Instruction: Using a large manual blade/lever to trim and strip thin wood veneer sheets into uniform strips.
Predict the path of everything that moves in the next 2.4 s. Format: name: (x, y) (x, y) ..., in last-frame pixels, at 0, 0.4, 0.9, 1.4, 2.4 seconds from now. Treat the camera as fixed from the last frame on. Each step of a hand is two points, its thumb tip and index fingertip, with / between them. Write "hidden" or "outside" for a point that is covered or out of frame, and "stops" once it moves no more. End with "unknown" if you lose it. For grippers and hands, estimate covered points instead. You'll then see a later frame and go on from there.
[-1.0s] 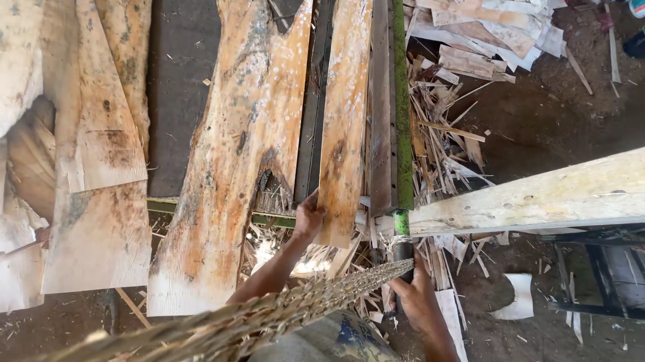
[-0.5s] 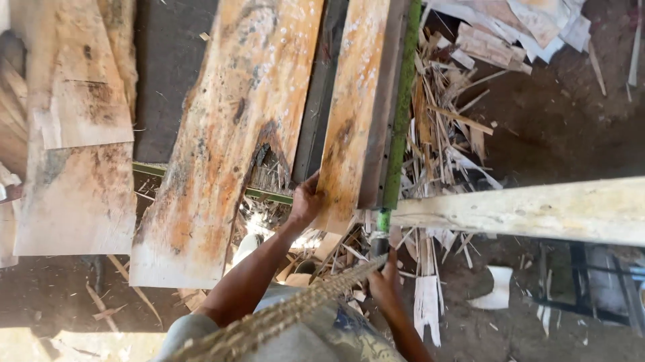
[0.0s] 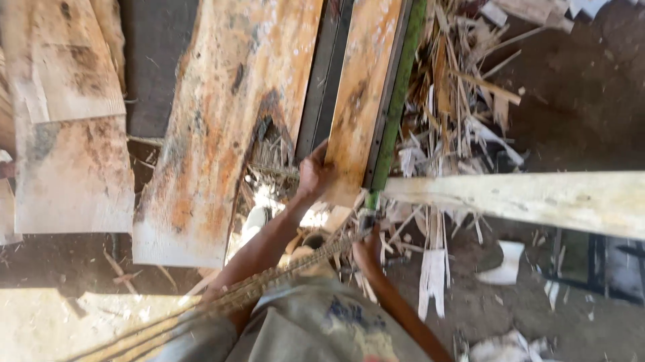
narrow orange-brown veneer strip: (360, 93) (357, 99) (359, 90) (315, 108) (341, 133)
green blade lever with black handle: (394, 101) (410, 111) (425, 115) (422, 107) (422, 73)
left hand: (330, 171)/(333, 148) (324, 172)/(327, 148) (333, 138)/(332, 116) (284, 171)/(282, 165) (324, 139)/(331, 136)
right hand: (360, 239)/(374, 235) (369, 248)/(385, 241) (384, 249)/(401, 238) (390, 249)/(408, 239) (337, 289)/(338, 277)

